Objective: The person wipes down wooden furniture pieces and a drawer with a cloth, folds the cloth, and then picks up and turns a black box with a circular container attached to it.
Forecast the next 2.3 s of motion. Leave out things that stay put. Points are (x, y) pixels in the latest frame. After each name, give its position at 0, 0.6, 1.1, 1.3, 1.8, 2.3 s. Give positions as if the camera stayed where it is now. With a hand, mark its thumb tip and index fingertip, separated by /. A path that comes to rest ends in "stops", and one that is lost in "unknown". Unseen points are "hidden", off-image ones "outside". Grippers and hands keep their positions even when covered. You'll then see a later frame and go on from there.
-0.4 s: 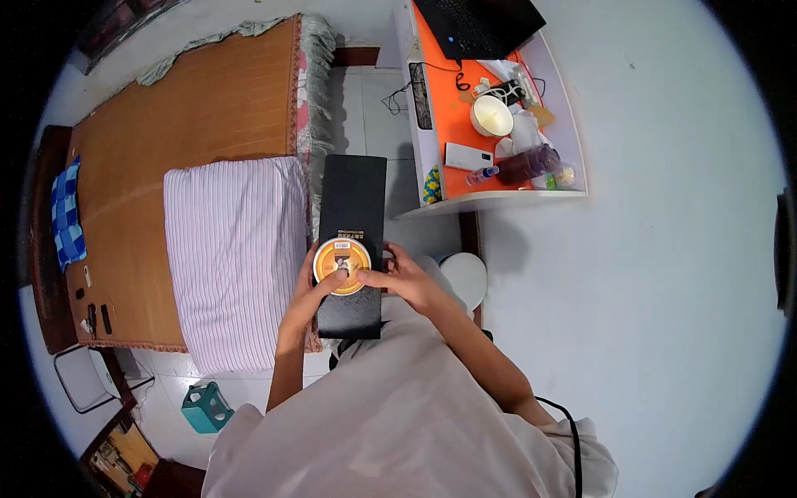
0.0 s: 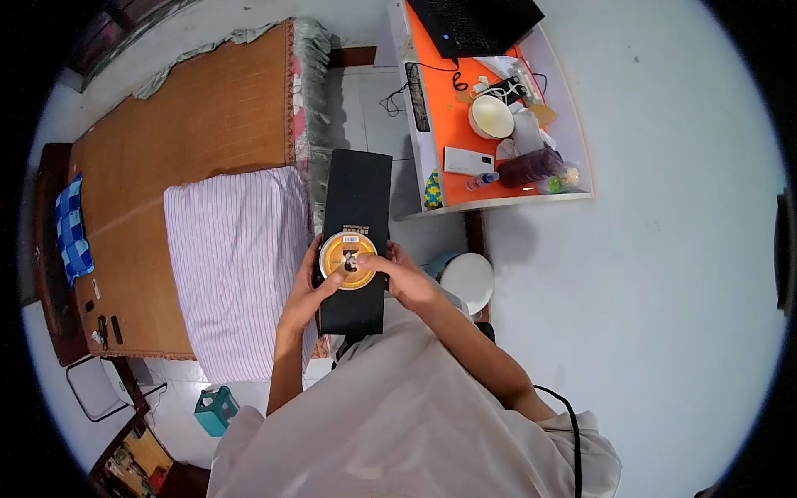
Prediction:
long black box: (355, 240) (356, 167) (356, 146) (353, 148) (370, 149) (409, 151)
round container with orange lid: (349, 260) (349, 175) (357, 149) (352, 145) (371, 149) (419, 161)
left hand: (342, 272)/(320, 236) (338, 210)/(317, 195) (322, 165)/(316, 158) (316, 161)/(315, 161) (336, 154)/(338, 154) (387, 151)/(386, 146)
right hand: (362, 258)/(374, 240) (364, 168)/(361, 176) (365, 147)/(358, 154) (360, 145)/(353, 151) (378, 148)/(372, 155) (423, 159)/(418, 172)

